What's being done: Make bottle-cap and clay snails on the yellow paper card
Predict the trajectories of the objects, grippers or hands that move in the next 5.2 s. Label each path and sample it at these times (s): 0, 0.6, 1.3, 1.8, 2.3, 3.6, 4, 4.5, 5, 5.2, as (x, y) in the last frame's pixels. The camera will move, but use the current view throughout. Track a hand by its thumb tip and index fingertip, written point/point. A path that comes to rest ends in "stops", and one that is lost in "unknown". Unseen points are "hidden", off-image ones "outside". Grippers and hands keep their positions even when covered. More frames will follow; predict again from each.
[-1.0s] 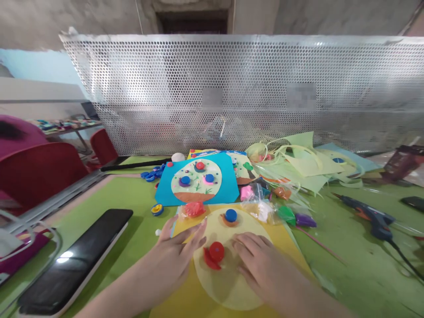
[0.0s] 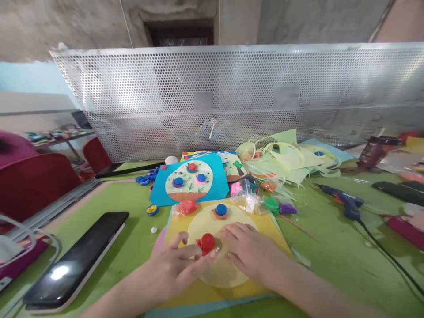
clear plastic bag of white clay: (250, 202) (250, 202) (250, 202) (250, 202) (250, 202) (220, 207) (215, 217) (216, 221) (215, 232) (212, 234)
right hand: (229, 251)/(221, 239) (207, 276)/(200, 259) (249, 290)/(251, 287) unknown

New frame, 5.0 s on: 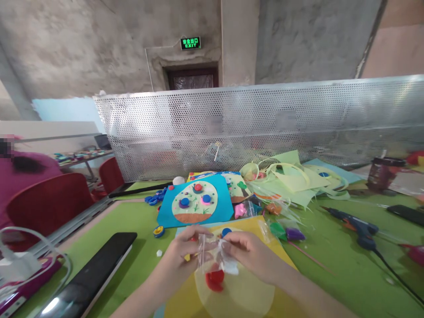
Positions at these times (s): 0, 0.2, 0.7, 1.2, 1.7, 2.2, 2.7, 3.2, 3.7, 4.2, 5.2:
clear plastic bag of white clay: (220, 255) (218, 257) (221, 275) (233, 220) (237, 218) (247, 203) stops
small white clay piece: hidden hidden hidden hidden hidden hidden hidden hidden (214, 261) (218, 262) (225, 235)
left hand: (212, 252)/(220, 255) (212, 253)/(219, 256) (221, 274)/(216, 274) (186, 216)/(185, 227) (199, 230)/(195, 229) (224, 270)/(226, 274) unknown
right hand: (219, 242)/(226, 259) (217, 250)/(225, 262) (219, 265)/(225, 269) (238, 217)/(235, 216) (243, 213)/(241, 213) (237, 227)/(233, 229) (246, 224)/(245, 231) (239, 228)/(236, 230) (214, 265)/(209, 272) (216, 265)/(221, 265) (225, 244)/(228, 238)

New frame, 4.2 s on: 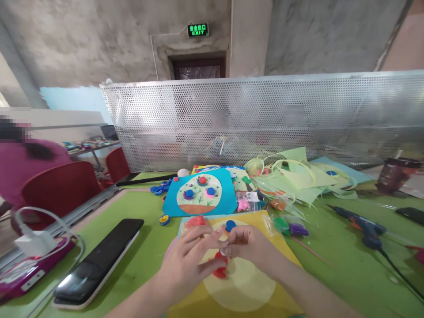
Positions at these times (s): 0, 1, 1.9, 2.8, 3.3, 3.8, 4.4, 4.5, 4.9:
clear plastic bag of white clay: (251, 197) (251, 197) (251, 197) (251, 197) (251, 197) (251, 197) (242, 206) (243, 205) (243, 201)
small white clay piece: (223, 251) (231, 226) (247, 208) (240, 221) hidden hidden hidden hidden hidden
left hand: (223, 257)/(226, 231) (213, 244)/(215, 234) (190, 220)/(189, 220) (180, 224)/(180, 220) (181, 221)/(181, 214) (178, 214)/(176, 208) (190, 221)/(188, 215) (194, 221)/(192, 215) (210, 228)/(212, 213)
right hand: (221, 253)/(225, 253) (230, 234)/(232, 229) (240, 206)/(239, 216) (236, 218)/(239, 225) (257, 204)/(259, 199) (257, 207)/(259, 201) (242, 208)/(247, 203) (242, 208)/(246, 206) (244, 203)/(243, 206)

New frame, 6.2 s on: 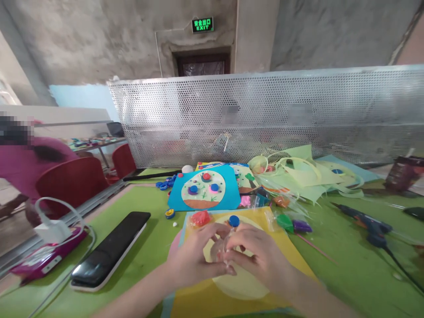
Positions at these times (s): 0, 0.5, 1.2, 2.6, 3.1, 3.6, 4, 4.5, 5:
clear plastic bag of white clay: (223, 251) (221, 244) (215, 252) (222, 239) (220, 241) (225, 243) (222, 236) (221, 234) (223, 229)
left hand: (233, 268)/(230, 235) (221, 245)/(227, 226) (225, 237)/(229, 223) (218, 238)/(225, 228) (221, 243)/(228, 228) (222, 242)/(234, 231) (222, 236)/(231, 227) (221, 237)/(230, 226) (222, 233)/(231, 221)
right hand: (226, 249)/(229, 257) (223, 258)/(216, 255) unknown

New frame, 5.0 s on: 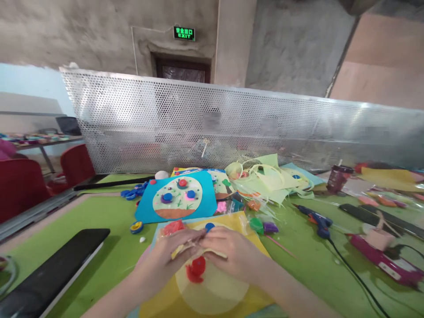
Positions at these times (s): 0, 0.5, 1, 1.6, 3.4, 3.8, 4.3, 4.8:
clear plastic bag of white clay: (197, 240) (197, 242) (210, 216) (236, 198) (249, 203) stops
yellow paper card with pale circle and snails: (212, 268) (212, 268) (212, 268) (212, 268) (212, 268) (212, 268) (226, 304) (219, 287)
small white clay piece: hidden hidden hidden hidden (202, 254) (191, 231) (198, 249) (195, 262)
left hand: (196, 245)/(207, 231) (192, 230)/(199, 225) (173, 227)/(176, 218) (152, 239)/(154, 229) (198, 256)/(194, 228) (192, 230)/(189, 217) (194, 249)/(194, 222) (196, 260)/(202, 237)
right hand: (203, 253)/(194, 251) (205, 234)/(206, 225) (222, 212)/(224, 213) (240, 200)/(241, 193) (202, 257)/(199, 266) (213, 240)/(211, 247) (209, 266)/(213, 275) (207, 263)/(210, 268)

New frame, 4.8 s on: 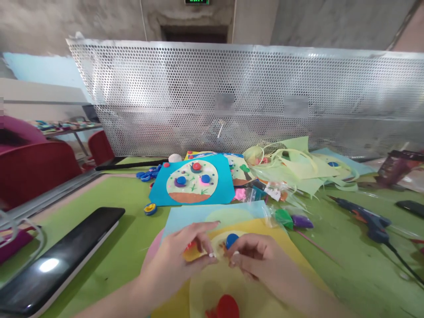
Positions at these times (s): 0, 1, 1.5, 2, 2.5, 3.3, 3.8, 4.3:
small white clay piece: (211, 255) (228, 252) (221, 244) (219, 241) (216, 240) (216, 242) (222, 238) (221, 238)
left hand: (213, 252)/(219, 227) (221, 249)/(234, 228) (216, 244)/(220, 216) (213, 243)/(225, 227) (213, 242)/(220, 227) (213, 240)/(225, 228) (218, 237)/(226, 223) (218, 247)/(228, 220)
right hand: (226, 260)/(230, 264) (228, 248)/(232, 261) (243, 240)/(239, 252) (245, 235)/(250, 256) (237, 244)/(247, 257) (239, 253)/(243, 259) stops

